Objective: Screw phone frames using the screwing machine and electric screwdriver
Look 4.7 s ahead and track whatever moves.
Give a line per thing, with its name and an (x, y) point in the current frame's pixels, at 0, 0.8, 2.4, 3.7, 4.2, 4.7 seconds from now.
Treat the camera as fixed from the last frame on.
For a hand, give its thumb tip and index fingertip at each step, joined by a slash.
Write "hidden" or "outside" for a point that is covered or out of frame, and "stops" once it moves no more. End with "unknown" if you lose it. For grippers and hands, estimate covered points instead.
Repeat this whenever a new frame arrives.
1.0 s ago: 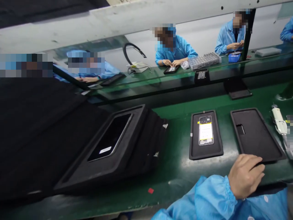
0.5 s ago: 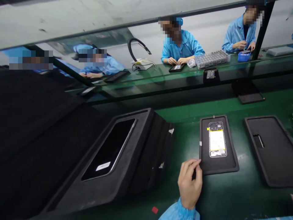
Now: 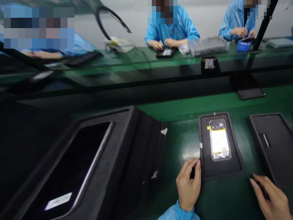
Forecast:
black foam tray with tape marks: (220, 145) (219, 143) (88, 131) hidden hidden hidden
phone with yellow tab: (220, 140) (221, 137) (74, 139) hidden hidden hidden
black foam tray with slot: (276, 149) (276, 149) (276, 149) (276, 149) (276, 149) (265, 144)
left hand: (198, 164)/(201, 160) (230, 146)/(223, 124) (196, 165)/(192, 154) unknown

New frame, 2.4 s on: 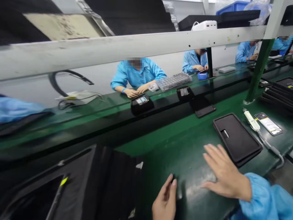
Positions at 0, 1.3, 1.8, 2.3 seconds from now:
black foam tray with slot: (237, 137) (237, 137) (237, 137) (227, 139)
right hand: (199, 190)/(200, 158) (286, 101)/(286, 101) outside outside/(290, 94)

